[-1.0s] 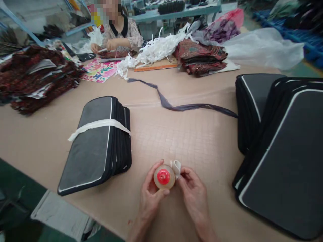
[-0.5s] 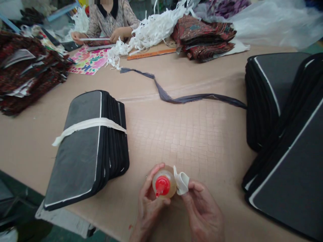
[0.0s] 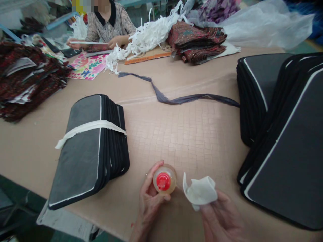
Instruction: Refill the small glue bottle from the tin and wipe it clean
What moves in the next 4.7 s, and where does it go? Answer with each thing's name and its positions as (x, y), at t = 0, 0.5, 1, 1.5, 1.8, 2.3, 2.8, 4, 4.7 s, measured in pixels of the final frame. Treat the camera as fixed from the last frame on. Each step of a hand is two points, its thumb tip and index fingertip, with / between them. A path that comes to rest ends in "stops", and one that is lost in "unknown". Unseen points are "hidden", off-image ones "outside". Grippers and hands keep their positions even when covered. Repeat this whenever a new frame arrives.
small glue bottle with red nozzle: (165, 179) (164, 180) (164, 178) (159, 175) (164, 172) (164, 175) (167, 176) stops
white wiping cloth: (201, 192) (173, 183) (174, 189) (206, 190) (182, 168) (178, 168) (179, 178) (248, 236) outside
left hand: (169, 199)/(158, 165) (170, 195)/(158, 166) (169, 188)/(157, 164) (157, 189)/(150, 161) (169, 182)/(153, 162) (171, 192)/(152, 166) (166, 187)/(156, 167) outside outside
right hand: (199, 197)/(201, 191) (188, 194)/(169, 183) (179, 194)/(168, 185) (209, 188)/(208, 172) (187, 173)/(188, 164) (181, 185)/(183, 167) (180, 190)/(176, 172) outside outside

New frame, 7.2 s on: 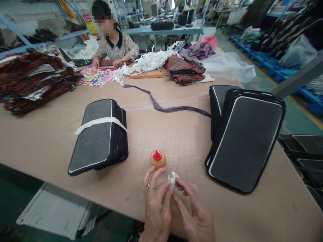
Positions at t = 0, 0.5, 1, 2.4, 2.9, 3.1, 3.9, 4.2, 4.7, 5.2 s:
white wiping cloth: (173, 180) (173, 183) (175, 171) (172, 169) (164, 150) (177, 152) (171, 152) (178, 147) (171, 156) (173, 159)
left hand: (167, 187)/(175, 185) (168, 191)/(174, 185) (161, 187)/(160, 180) (159, 167)/(153, 147) (160, 165)/(156, 147) (161, 166)/(158, 149) (161, 167)/(155, 151) (162, 166)/(158, 150) (162, 169)/(154, 149) (162, 164)/(156, 150)
right hand: (179, 196)/(177, 183) (178, 192)/(176, 182) (178, 179)/(176, 171) (173, 175)/(167, 169) (168, 160)/(159, 159) (184, 159)/(174, 156) (177, 158)/(170, 153) (184, 153)/(176, 151) (175, 155)/(170, 152) (174, 161)/(169, 158)

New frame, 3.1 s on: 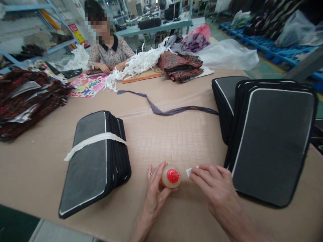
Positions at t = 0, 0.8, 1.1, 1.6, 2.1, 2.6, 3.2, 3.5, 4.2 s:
small glue bottle with red nozzle: (171, 177) (167, 178) (171, 175) (167, 177) (168, 177) (165, 183) (161, 176) (162, 177) (156, 172)
white wiping cloth: (191, 172) (182, 172) (190, 163) (182, 173) (186, 180) (192, 184) (179, 184) stops
left hand: (171, 185)/(165, 164) (171, 187)/(161, 166) (173, 184)/(165, 164) (173, 192)/(161, 164) (173, 187)/(162, 165) (150, 195)/(157, 167) (159, 185)/(154, 163) (164, 188)/(157, 165) (150, 177)/(146, 161)
right hand: (202, 183)/(187, 177) (192, 181)/(181, 174) (200, 172)/(188, 167) (187, 171)/(181, 167) (189, 183)/(181, 180) (193, 183)/(187, 175) (180, 180)/(174, 173) stops

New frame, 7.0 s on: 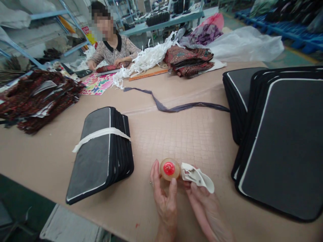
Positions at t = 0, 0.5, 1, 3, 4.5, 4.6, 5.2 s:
small glue bottle with red nozzle: (170, 169) (170, 170) (173, 172) (169, 173) (174, 166) (175, 165) (178, 166)
white wiping cloth: (197, 177) (194, 177) (201, 175) (224, 206) (213, 178) (194, 178) (186, 183)
left hand: (170, 179)/(157, 164) (173, 186)/(159, 164) (173, 181)/(153, 163) (163, 197)/(150, 175) (167, 178)/(168, 165) (168, 177)/(168, 166) (171, 177)/(169, 168)
right hand: (191, 183)/(193, 170) (188, 187)/(197, 163) (199, 181)/(200, 168) (217, 204)/(213, 194) (198, 173)/(193, 163) (193, 174)/(189, 165) (186, 179)/(183, 173)

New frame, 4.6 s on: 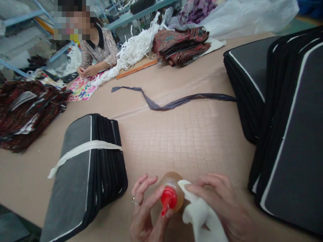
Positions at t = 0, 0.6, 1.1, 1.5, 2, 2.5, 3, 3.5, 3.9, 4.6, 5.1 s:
small glue bottle with red nozzle: (171, 192) (174, 194) (170, 191) (173, 192) (172, 189) (170, 189) (166, 192) (168, 194) (166, 196) (164, 205) (166, 205)
white wiping cloth: (200, 212) (190, 220) (198, 215) (187, 218) (209, 217) (188, 217) (188, 219) (192, 240) (190, 233) (191, 235) (188, 241)
left hand: (165, 206)/(163, 192) (168, 208)/(165, 196) (165, 203)/(163, 191) (167, 207)/(165, 195) (163, 200)/(162, 189) (168, 201)/(165, 190) (167, 202)/(167, 192) (168, 199)/(167, 191) (167, 206)/(162, 191) (162, 223)/(160, 196) (162, 210)/(163, 203)
right hand: (198, 202)/(190, 192) (189, 213)/(183, 202) (191, 212)/(182, 199) (189, 212)/(181, 201) (199, 207)/(193, 194) (190, 207)/(183, 196) (181, 203)/(172, 197) (193, 226)/(185, 212) (184, 215)/(175, 205) (182, 221)/(177, 203) (184, 223)/(175, 208)

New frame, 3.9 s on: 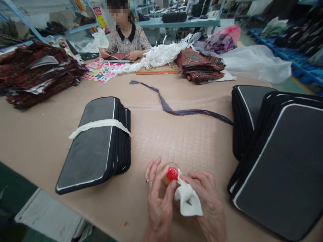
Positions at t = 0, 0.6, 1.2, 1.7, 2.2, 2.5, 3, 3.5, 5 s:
small glue bottle with red nozzle: (171, 174) (170, 178) (171, 179) (173, 174) (174, 174) (174, 175) (177, 178) stops
white wiping cloth: (188, 198) (188, 199) (185, 203) (178, 207) (179, 207) (184, 206) (225, 201) (225, 201) outside
left hand: (171, 180)/(170, 169) (166, 190)/(169, 171) (168, 181)/(171, 175) (169, 179)/(170, 175) (171, 180)/(171, 175) (173, 180)/(172, 174) (167, 180)/(177, 169) (168, 180)/(161, 153) (205, 235)/(198, 240)
right hand: (184, 187)/(180, 179) (182, 190)/(180, 179) (183, 192)/(179, 181) (186, 198)/(181, 190) (185, 198)/(177, 187) (190, 197)/(182, 186) (212, 195)/(211, 186) (219, 202)/(213, 189) outside/(226, 224)

